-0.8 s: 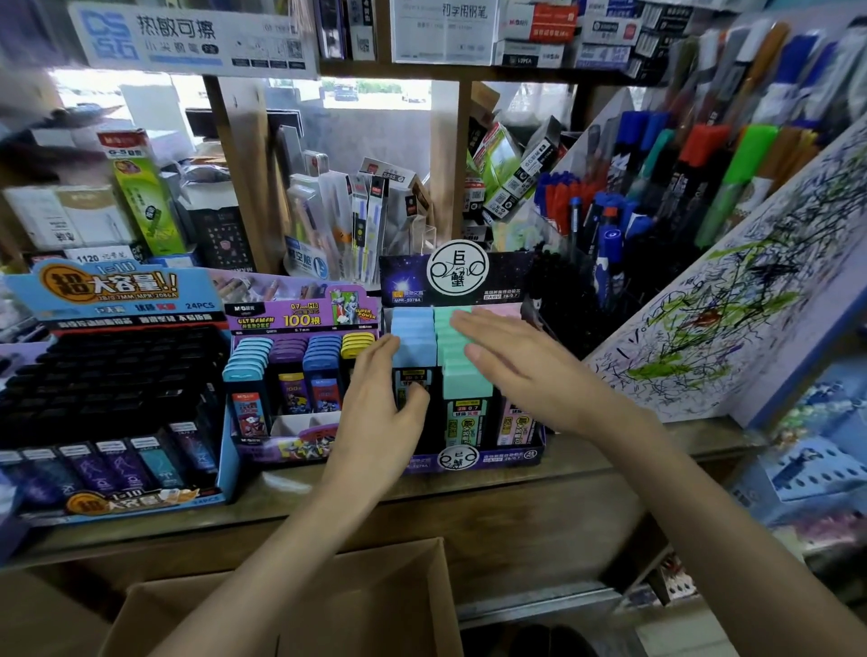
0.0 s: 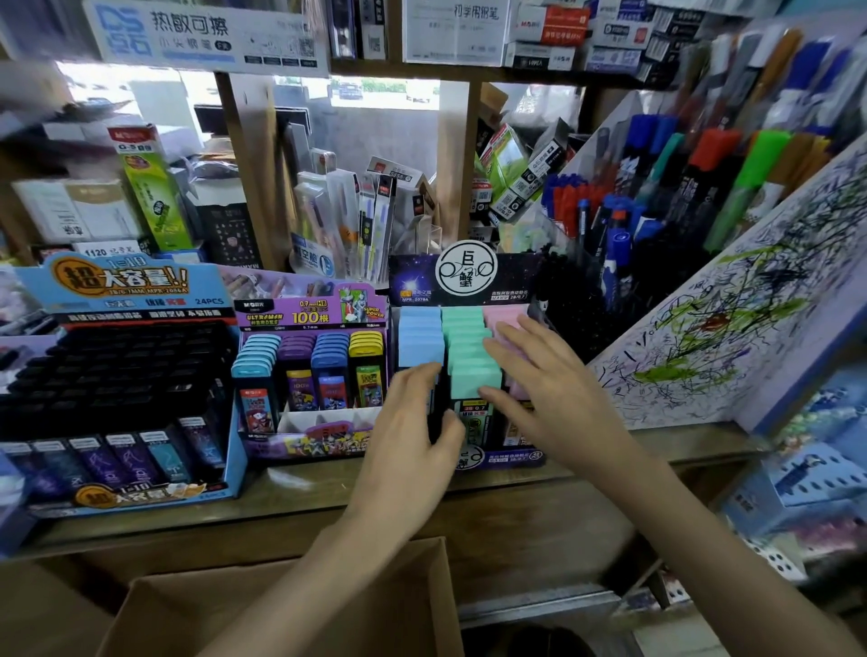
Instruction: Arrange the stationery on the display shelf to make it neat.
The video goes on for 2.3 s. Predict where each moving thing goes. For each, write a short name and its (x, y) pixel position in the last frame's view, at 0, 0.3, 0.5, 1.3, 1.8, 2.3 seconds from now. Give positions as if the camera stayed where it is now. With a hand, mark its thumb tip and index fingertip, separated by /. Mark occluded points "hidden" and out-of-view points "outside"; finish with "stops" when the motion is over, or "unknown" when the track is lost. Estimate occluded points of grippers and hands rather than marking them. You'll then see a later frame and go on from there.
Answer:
left hand: (452, 400)/(446, 348) (477, 402)/(456, 340) (483, 409)/(477, 345) (434, 376)/(431, 333) (411, 373)/(401, 325) (431, 353)/(406, 307)
right hand: (479, 393)/(489, 345) (484, 380)/(492, 337) (482, 385)/(492, 339) (467, 352)/(479, 317) (515, 323)/(522, 296) (505, 322)/(512, 297)

